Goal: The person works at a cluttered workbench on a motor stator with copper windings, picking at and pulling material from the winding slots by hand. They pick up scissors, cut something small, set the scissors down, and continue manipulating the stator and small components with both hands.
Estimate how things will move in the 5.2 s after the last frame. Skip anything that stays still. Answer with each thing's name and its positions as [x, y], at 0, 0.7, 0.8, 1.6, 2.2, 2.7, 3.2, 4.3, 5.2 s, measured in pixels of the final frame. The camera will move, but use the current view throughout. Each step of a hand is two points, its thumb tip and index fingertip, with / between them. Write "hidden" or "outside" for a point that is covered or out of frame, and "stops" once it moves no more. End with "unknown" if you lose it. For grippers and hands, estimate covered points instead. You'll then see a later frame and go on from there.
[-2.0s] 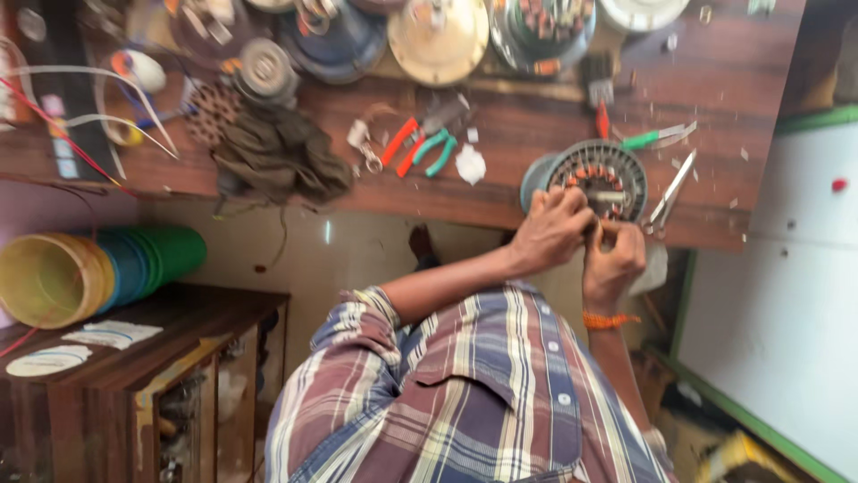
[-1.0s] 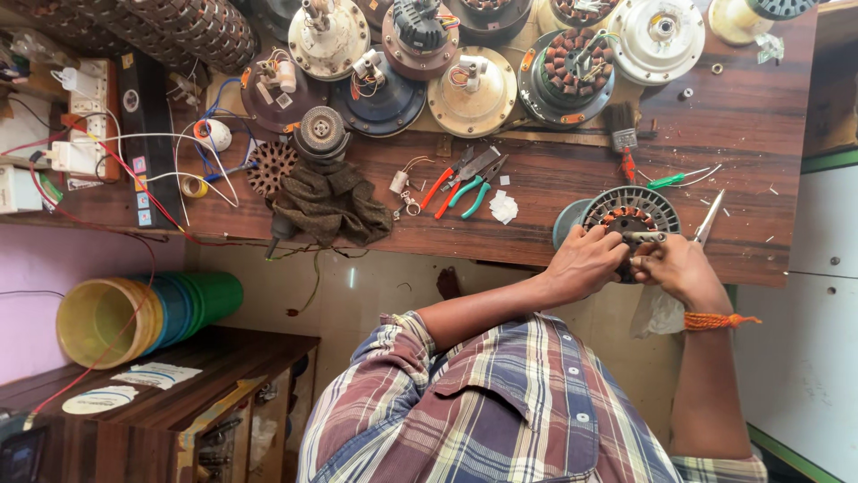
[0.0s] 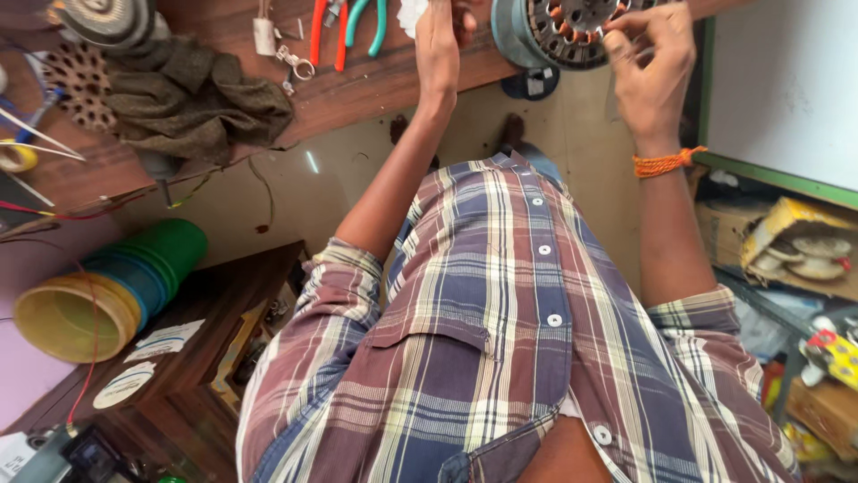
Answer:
motor stator with copper windings: [585, 21] outside outside outside outside outside outside [608, 1] [601, 16]
left hand: outside/[474, 3] outside outside [523, 28]/[537, 28] [600, 78]/[615, 55] [553, 58]/[559, 51] [594, 27]/[602, 7] [600, 36]/outside [601, 34]/outside
right hand: [609, 44]/[615, 31] [561, 25]/[575, 5] [553, 29]/[570, 4] [628, 5]/[619, 12] [608, 66]/[603, 68] [606, 81]/[612, 74] [673, 52]/[668, 48] [620, 14]/[632, 14] [612, 22]/[629, 22]

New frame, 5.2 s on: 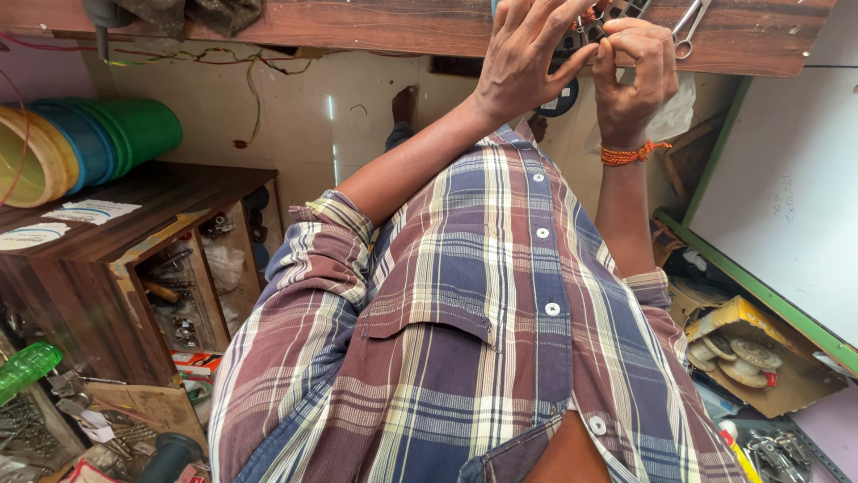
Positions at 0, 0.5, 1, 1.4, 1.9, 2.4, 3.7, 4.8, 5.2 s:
motor stator with copper windings: [583, 20] [583, 29] [580, 33] [590, 27] [603, 5] outside outside outside [602, 13]
left hand: [589, 47]/outside [586, 48]/[585, 3] [590, 41]/[590, 28] [586, 36]/[583, 30] [589, 30]/[588, 24] [595, 30]/[593, 26] [600, 45]/[597, 37] [597, 38]/[595, 34] [592, 39]/[587, 35]
right hand: [598, 36]/[613, 42] [596, 43]/[608, 46] [599, 44]/[611, 43] [600, 84]/[621, 53] [581, 101]/[591, 49] [605, 68]/[630, 18] [596, 91]/[597, 58] [634, 34]/[638, 40] [651, 65]/[662, 58]

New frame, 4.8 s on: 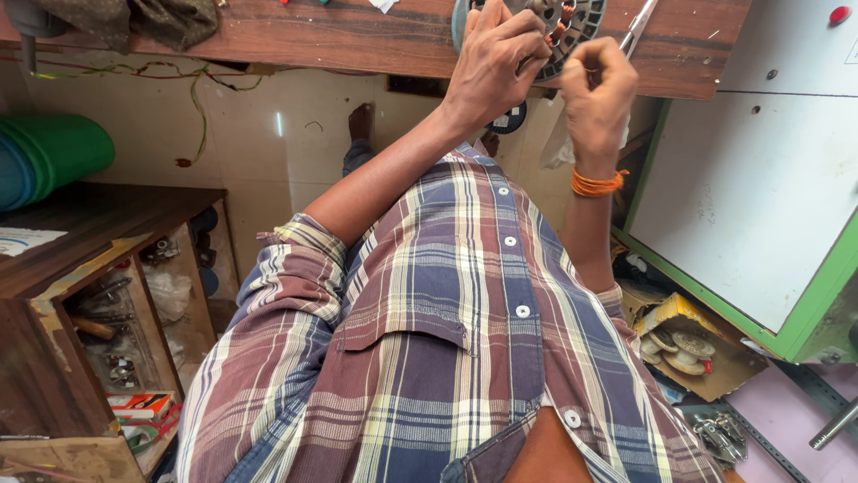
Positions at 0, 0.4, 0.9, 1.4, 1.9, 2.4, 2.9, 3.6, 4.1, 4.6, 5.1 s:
motor stator with copper windings: [550, 24] [545, 40] [544, 28] [526, 3] [519, 5] outside outside [526, 7] [526, 7] [526, 15] [524, 24]
left hand: [542, 62]/[540, 58] [538, 62]/[533, 59] [536, 59]/[534, 52] outside outside [559, 77]/[564, 66] [521, 27]/[518, 20] [482, 54]/[474, 59] unknown
right hand: [574, 59]/[577, 64] [591, 86]/[600, 81] [688, 82]/[685, 80] [685, 51]/[662, 62] [657, 93]/[634, 99] [529, 60]/[530, 48] [641, 43]/[621, 46] [633, 66]/[607, 76] [619, 72]/[595, 82] [602, 77]/[579, 86] [605, 84]/[585, 89]

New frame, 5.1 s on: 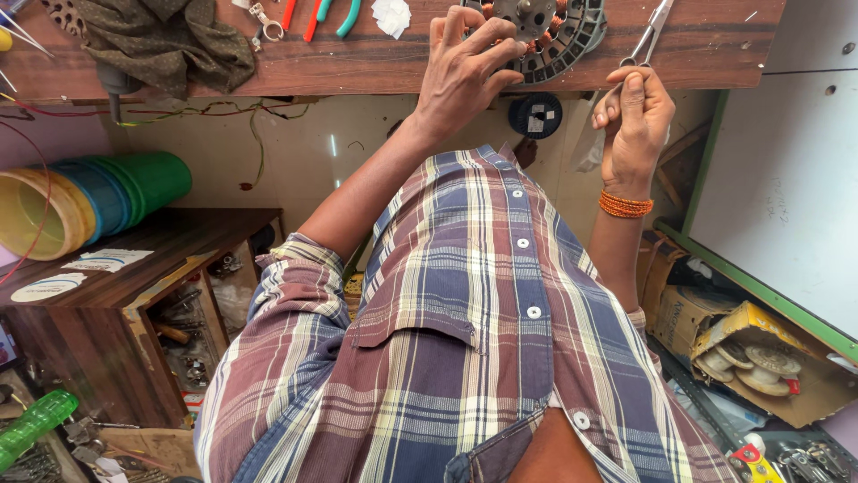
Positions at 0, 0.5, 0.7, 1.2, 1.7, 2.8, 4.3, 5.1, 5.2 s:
motor stator with copper windings: [539, 24] [535, 33] [535, 33] [535, 33] [535, 33] [552, 39] [566, 51] [561, 45] [560, 45]
left hand: [519, 82]/[518, 50] [519, 45]/[516, 33] [514, 34]/[512, 25] [511, 92]/[522, 62] [514, 114]/[511, 107] [546, 74]/[545, 14] [587, 84]/[576, 31] [567, 56]/[562, 45] [567, 54]/[562, 46]
right hand: [634, 74]/[613, 82] [646, 71]/[621, 81] [647, 72]/[622, 82] [577, 93]/[561, 103] [520, 125]/[521, 120] [599, 44]/[599, 59] [629, 48]/[630, 65] [612, 46]/[607, 59] [617, 41]/[608, 49]

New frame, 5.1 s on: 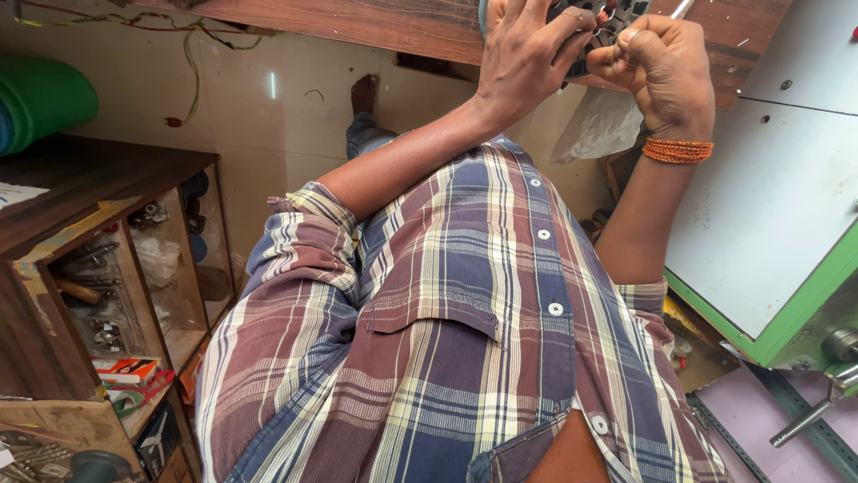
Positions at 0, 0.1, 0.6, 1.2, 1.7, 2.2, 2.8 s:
motor stator with copper windings: [590, 24] [589, 24] [583, 9] outside outside stops
left hand: [587, 37]/[585, 24] [588, 35]/[585, 25] [585, 41]/[586, 28] [573, 33]/[575, 26] [571, 22]/[572, 8] [564, 21]/[566, 9] [562, 18]/[566, 1]
right hand: [628, 36]/[620, 48] [639, 31]/[627, 38] [599, 103]/[607, 55] [562, 116]/[562, 84] [576, 75]/[593, 16] [581, 63]/[592, 51] [564, 82]/[567, 23]

